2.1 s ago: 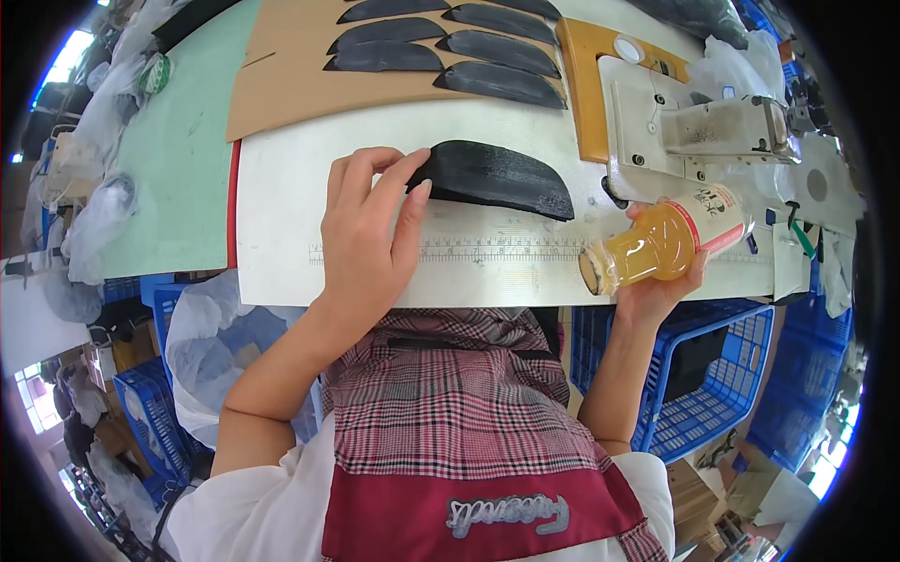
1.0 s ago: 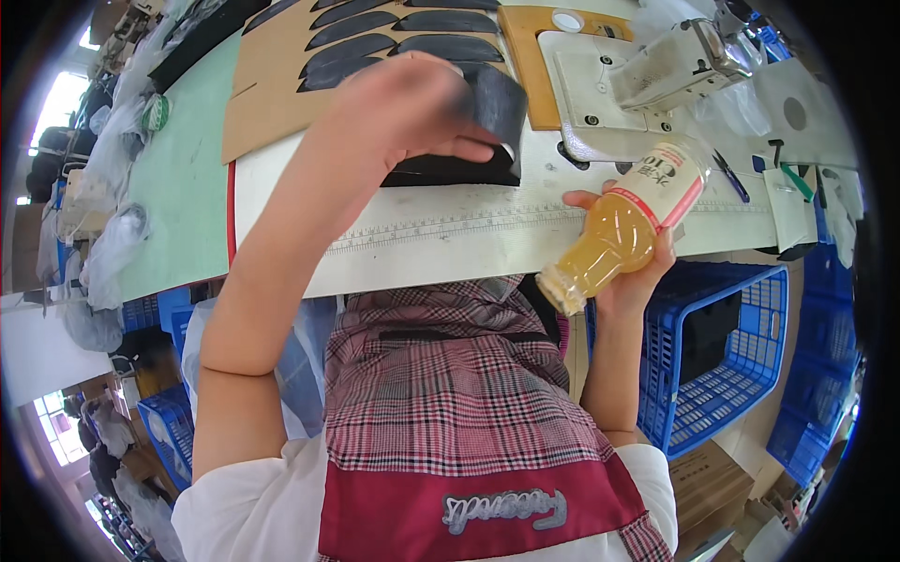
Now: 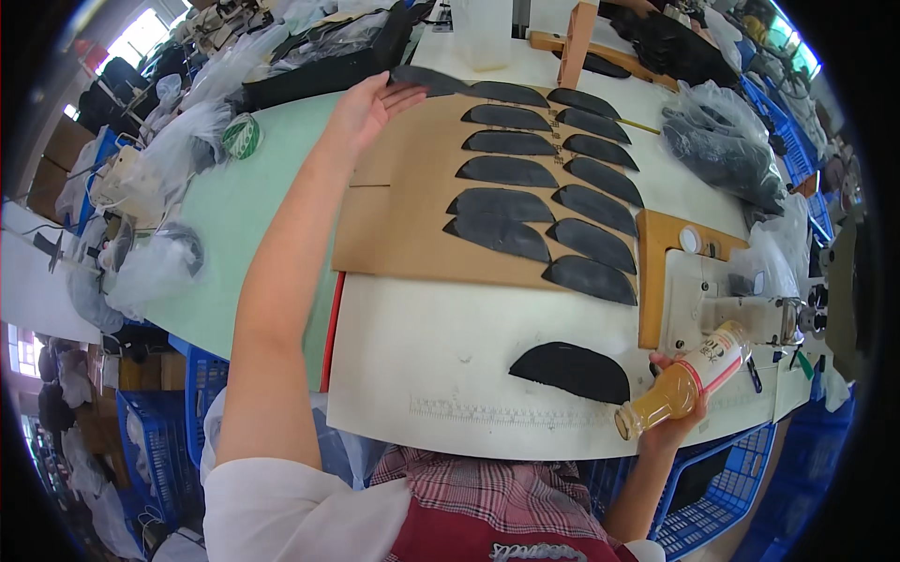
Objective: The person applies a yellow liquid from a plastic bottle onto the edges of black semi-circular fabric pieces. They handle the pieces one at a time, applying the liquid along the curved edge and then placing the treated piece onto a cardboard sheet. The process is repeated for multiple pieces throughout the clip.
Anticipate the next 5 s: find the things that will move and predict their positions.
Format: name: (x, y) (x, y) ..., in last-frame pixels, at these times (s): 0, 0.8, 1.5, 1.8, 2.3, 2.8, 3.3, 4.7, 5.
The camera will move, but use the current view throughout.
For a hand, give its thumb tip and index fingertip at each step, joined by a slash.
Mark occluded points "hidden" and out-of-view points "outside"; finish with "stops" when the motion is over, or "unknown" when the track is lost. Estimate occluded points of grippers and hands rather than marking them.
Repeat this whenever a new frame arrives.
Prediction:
plastic bottle of yellow liquid: (689, 379) (685, 378) (688, 385) (700, 366) (612, 362) (735, 384) (677, 360) (688, 399) (686, 398)
black semi-circular fabric piece: (427, 80) (409, 116) stops
black semi-circular fabric piece: (571, 370) (571, 370) (571, 370) (553, 367) (530, 361) (571, 364) (567, 364) (576, 374) (578, 375)
stack of black fabric pieces: (571, 372) (571, 372) (571, 372) (553, 365) (532, 361) (571, 364) (567, 365) stops
left hand: (386, 76)/(409, 78) (546, 369)/(580, 287) (494, 362)/(493, 343) (515, 363)/(514, 352) (523, 363)/(520, 349) (515, 359)/(515, 349) (519, 362)/(519, 352) (513, 367)/(511, 356) (515, 369)/(507, 358)
right hand: (710, 393)/(677, 357) (716, 387)/(675, 352) (716, 401)/(680, 350) (679, 387)/(703, 334) (544, 405)/(571, 355) (700, 382)/(729, 359) (599, 393)/(646, 348) (714, 413)/(689, 367) (712, 414)/(685, 367)

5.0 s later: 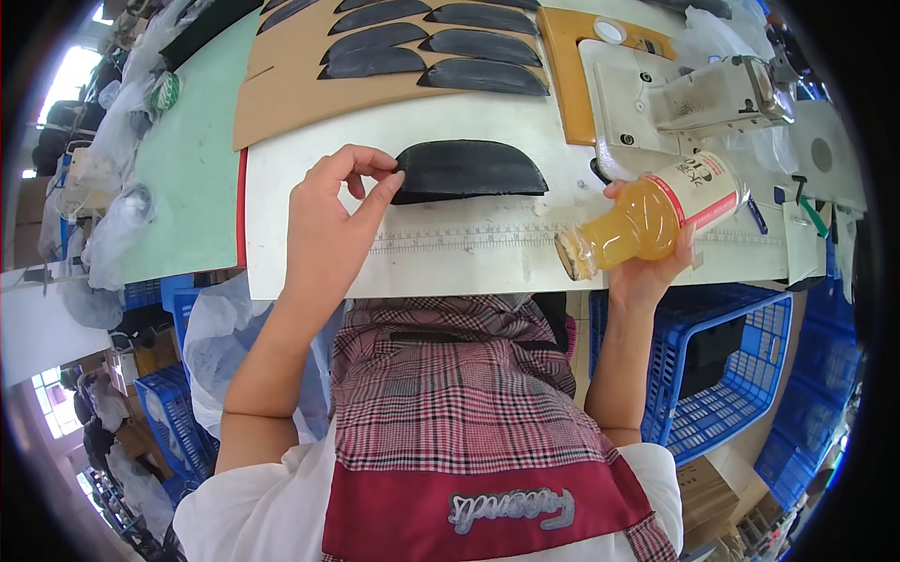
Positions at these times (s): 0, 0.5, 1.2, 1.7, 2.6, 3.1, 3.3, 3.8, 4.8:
plastic bottle of yellow liquid: (657, 211) (656, 217) (651, 218) (654, 183) (643, 175) (646, 172) (649, 153) (444, 86) (647, 169)
black semi-circular fabric piece: (468, 169) (469, 169) (498, 150) outside (289, 25) (282, 28) stops
black semi-circular fabric piece: hidden hidden hidden (456, 174) (456, 174) (456, 174) (456, 174) (429, 170) (479, 168)
stack of black fabric pieces: (468, 174) (468, 174) (468, 174) (468, 174) (468, 174) (468, 174) (468, 174) (428, 174) (478, 172)
left hand: (396, 180)/(385, 172) (390, 179)/(385, 168) (421, 119)/(445, 122) (217, 26)/(257, 15) (260, 39)/(270, 45) (246, 54)/(243, 56) (346, 134)/(354, 131) (405, 180)/(406, 171) (411, 177)/(416, 171)
right hand: (700, 231)/(647, 174) (699, 234)/(644, 176) (699, 233)/(643, 174) (702, 200)/(640, 144) (678, 179)/(639, 148) (675, 184)/(626, 146) (683, 168)/(627, 122) (381, 176)/(410, 111) (569, 212)/(613, 137)

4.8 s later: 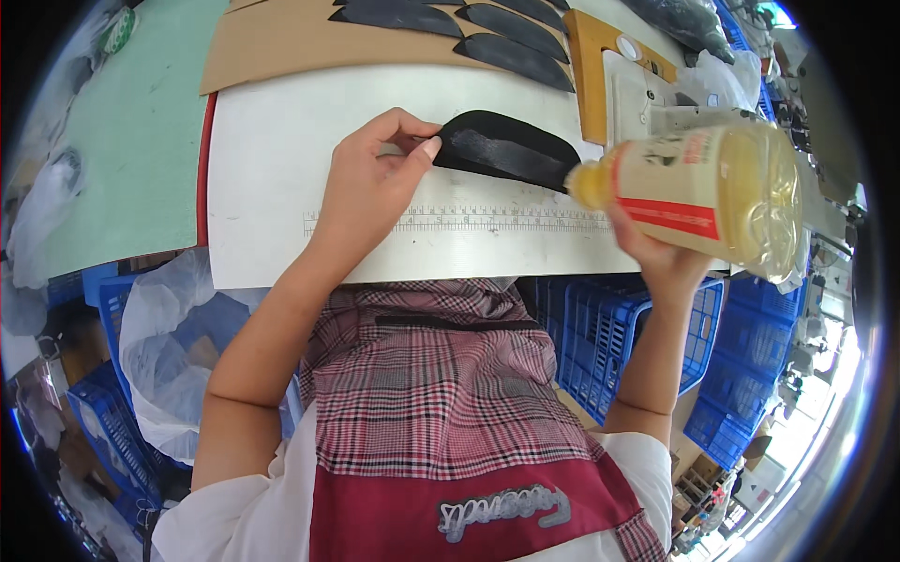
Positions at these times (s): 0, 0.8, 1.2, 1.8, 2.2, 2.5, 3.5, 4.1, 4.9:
plastic bottle of yellow liquid: (682, 187) (686, 153) (697, 188) (676, 227) (652, 223) stops
left hand: (432, 146)/(434, 141) (431, 147)/(433, 141) (425, 144)/(426, 138) (432, 164)/(435, 123) (440, 168)/(438, 128) (435, 157)/(435, 132) (433, 163)/(450, 115) (438, 159)/(456, 118) (441, 144)/(449, 109)
right hand: (608, 208)/(656, 154) (614, 168)/(654, 132) (627, 203)/(671, 174) (704, 239)/(670, 196) (686, 241)/(646, 191) (686, 244)/(646, 192) stops

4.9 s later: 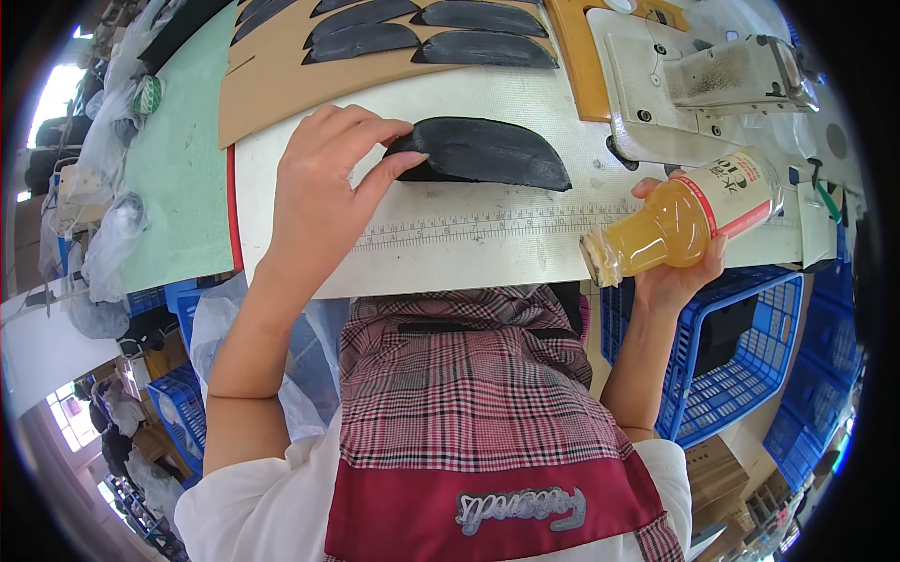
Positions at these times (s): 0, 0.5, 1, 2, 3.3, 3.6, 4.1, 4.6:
plastic bottle of yellow liquid: (686, 215) (686, 217) (683, 227) (693, 242) (664, 162) (647, 157) (650, 157) (669, 185)
black semi-circular fabric piece: (485, 152) (481, 151) (496, 149) (500, 165) (211, 29) (257, 6) (251, 46) (251, 46)
black semi-circular fabric piece: hidden hidden hidden hidden (477, 156) (477, 156) (477, 156) (502, 154)
stack of black fabric pieces: (481, 159) (481, 159) (481, 159) (481, 159) (481, 159) (481, 159) (481, 159) (501, 159)
left hand: (405, 161)/(399, 126) (407, 157)/(384, 162) (429, 119)/(411, 125) (433, 163)/(454, 170) (189, 43)/(219, 32) (221, 27)/(245, 16) (228, 52)/(223, 62) (473, 192)/(478, 131)
right hand: (724, 241)/(681, 170) (726, 243)/(679, 171) (728, 247)/(674, 180) (739, 264)/(685, 184) (715, 182)/(650, 105) (693, 160)/(636, 103) (701, 168)/(629, 116) (726, 207)/(645, 137)

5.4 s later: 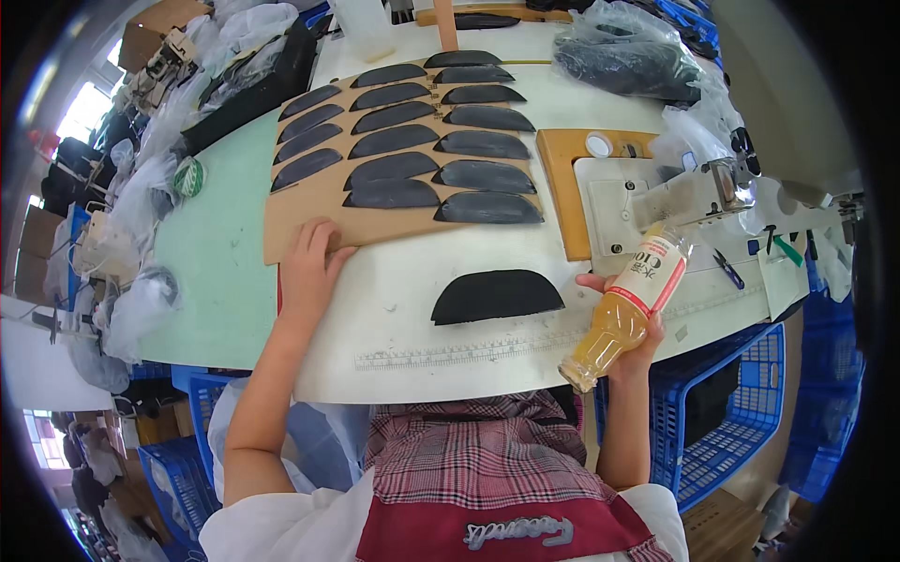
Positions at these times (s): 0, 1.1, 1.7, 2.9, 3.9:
plastic bottle of yellow liquid: (630, 305) (531, 257) (667, 271) (663, 297) (650, 305)
black semi-circular fabric piece: (496, 295) (471, 294) (506, 288) (500, 292) (500, 292)
stack of black fabric pieces: (496, 298) (472, 297) (509, 291) (501, 294) (501, 294)
left hand: (348, 252)/(334, 233) (454, 302)/(452, 292) (452, 301)/(452, 295) (441, 327)/(435, 294) (440, 333)/(438, 302)
right hand: (665, 315)/(610, 280) (468, 315)/(503, 250) (613, 298)/(655, 258) (696, 295)/(661, 266) (680, 315)/(643, 274)

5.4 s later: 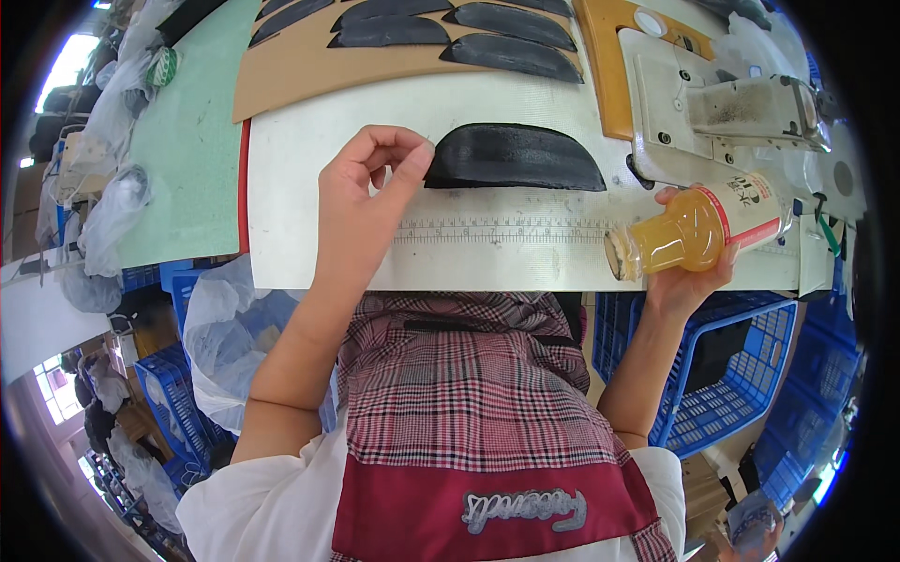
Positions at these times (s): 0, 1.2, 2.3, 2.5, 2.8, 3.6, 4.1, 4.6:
plastic bottle of yellow liquid: (699, 226) (698, 225) (698, 226) (699, 228) (700, 228) (681, 202) (681, 208) (684, 210)
black semi-circular fabric piece: (516, 156) (516, 156) (521, 154) (532, 159) (544, 158) outside (291, 3) (291, 39)
left hand: (429, 158)/(421, 148) (421, 170)/(421, 158) (433, 170)/(431, 167) (442, 193)/(437, 185) (476, 154)/(475, 156) (210, 16)/(256, 5) (244, 22)/(272, 9) (240, 55)/(263, 52)
right hand: (736, 249)/(703, 182) (740, 251)/(696, 184) (739, 251)/(693, 186) (739, 252)/(694, 187) (739, 250)/(695, 186) (723, 236)/(656, 160) (723, 221)/(668, 167) (724, 220)/(676, 165)

